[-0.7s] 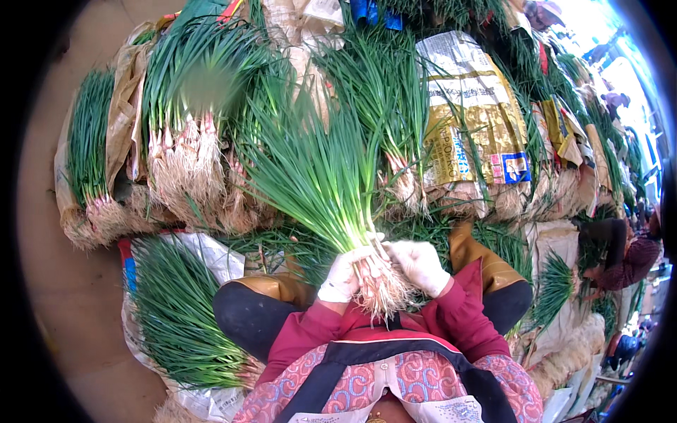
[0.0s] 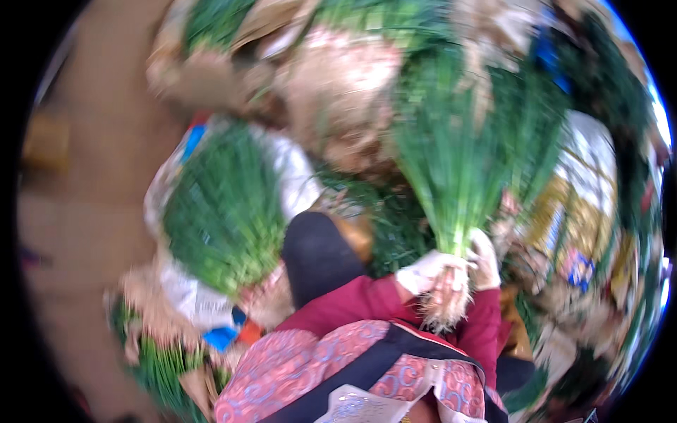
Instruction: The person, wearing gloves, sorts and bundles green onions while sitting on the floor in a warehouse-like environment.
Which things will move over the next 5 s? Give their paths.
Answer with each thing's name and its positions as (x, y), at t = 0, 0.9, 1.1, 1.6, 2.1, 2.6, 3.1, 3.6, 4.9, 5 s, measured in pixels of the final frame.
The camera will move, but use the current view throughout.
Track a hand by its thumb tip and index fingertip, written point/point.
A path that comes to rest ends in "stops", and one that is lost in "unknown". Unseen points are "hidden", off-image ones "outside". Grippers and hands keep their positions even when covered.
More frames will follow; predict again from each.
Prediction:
single green onion: hidden hidden hidden hidden (521, 171) (497, 196) hidden hidden hidden hidden
left hand: (462, 264)/(474, 261) (455, 260)/(462, 249) (454, 263)/(463, 253) (456, 264)/(464, 245) (459, 264)/(468, 245) (459, 262)/(467, 246) (453, 262)/(460, 249) (452, 265)/(457, 255) stops
right hand: (470, 243)/(463, 230) (450, 266)/(453, 269) (489, 232)/(491, 229) (506, 222)/(501, 223) (506, 224)/(507, 220) (491, 252)/(488, 253) (472, 235)/(458, 238) (477, 222)/(472, 226) (479, 240)/(463, 246) (476, 232)/(462, 237)

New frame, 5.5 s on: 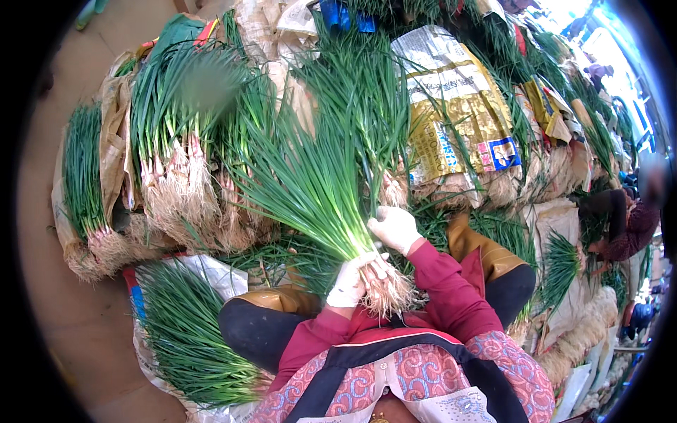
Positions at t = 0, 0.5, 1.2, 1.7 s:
large bunch of green onions: (328, 209) (325, 210) (301, 209) (308, 205)
single green onion: hidden hidden (363, 141) (404, 109)
left hand: (371, 256)/(377, 247) (363, 256)/(373, 248) (348, 252)/(344, 220) (353, 248)/(354, 223)
right hand: (372, 222)/(380, 225) (355, 218)/(366, 224) (391, 208)/(397, 208) (432, 158)/(431, 160)

